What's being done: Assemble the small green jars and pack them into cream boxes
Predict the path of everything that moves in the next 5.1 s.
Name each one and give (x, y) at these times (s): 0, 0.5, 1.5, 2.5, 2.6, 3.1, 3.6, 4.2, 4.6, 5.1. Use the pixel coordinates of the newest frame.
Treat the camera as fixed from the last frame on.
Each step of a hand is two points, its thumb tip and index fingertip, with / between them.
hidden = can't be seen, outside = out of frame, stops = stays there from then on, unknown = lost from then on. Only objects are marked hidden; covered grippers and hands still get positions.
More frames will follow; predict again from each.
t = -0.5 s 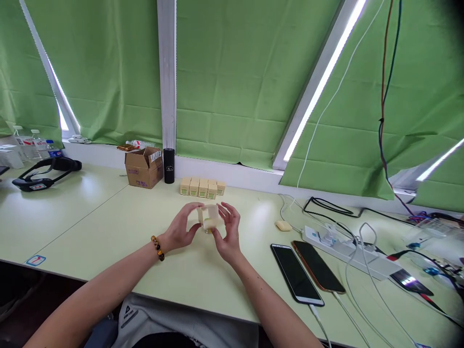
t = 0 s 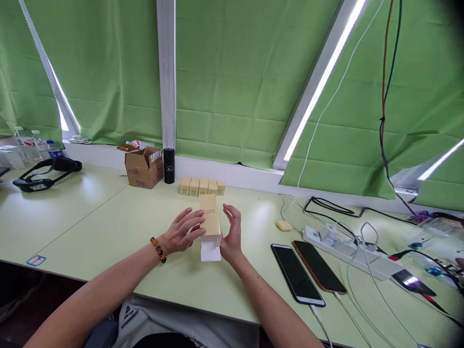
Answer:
small cream carton: (210, 223) (207, 216) (207, 215) (208, 216) (209, 216) (207, 214) (205, 213) (206, 212) (206, 211) (203, 203)
left hand: (196, 230)/(205, 232) (202, 228)/(198, 204) (202, 223)/(205, 211) (201, 223)/(206, 207) (202, 226)/(207, 207) (202, 220)/(202, 209) (201, 217)/(200, 212) (202, 221)/(201, 213) (203, 222)/(202, 212) (200, 218)/(197, 201)
right hand: (217, 225)/(225, 207) (215, 227)/(222, 209) (211, 224)/(212, 209) (214, 219)/(214, 208) (215, 218)/(215, 207) (212, 221)/(212, 209) (208, 226)/(210, 210) (209, 224)/(211, 210) (211, 222)/(211, 210) (203, 234)/(200, 216)

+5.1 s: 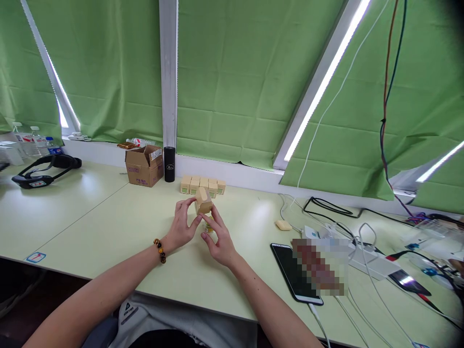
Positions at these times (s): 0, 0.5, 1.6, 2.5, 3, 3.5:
small cream carton: (204, 202) (192, 204) (196, 217) (205, 226) (205, 230) (206, 230)
small green jar: (208, 227) (210, 224) (212, 222) (213, 215) (205, 224) (206, 225)
left hand: (200, 216)/(197, 200) (194, 209)/(187, 198) (194, 210)/(198, 206) (202, 220)/(206, 210) stops
right hand: (203, 232)/(201, 214) (211, 229)/(205, 219) (216, 226)/(214, 213) (215, 221)/(217, 208) (211, 226)/(207, 222) (211, 221)/(208, 223)

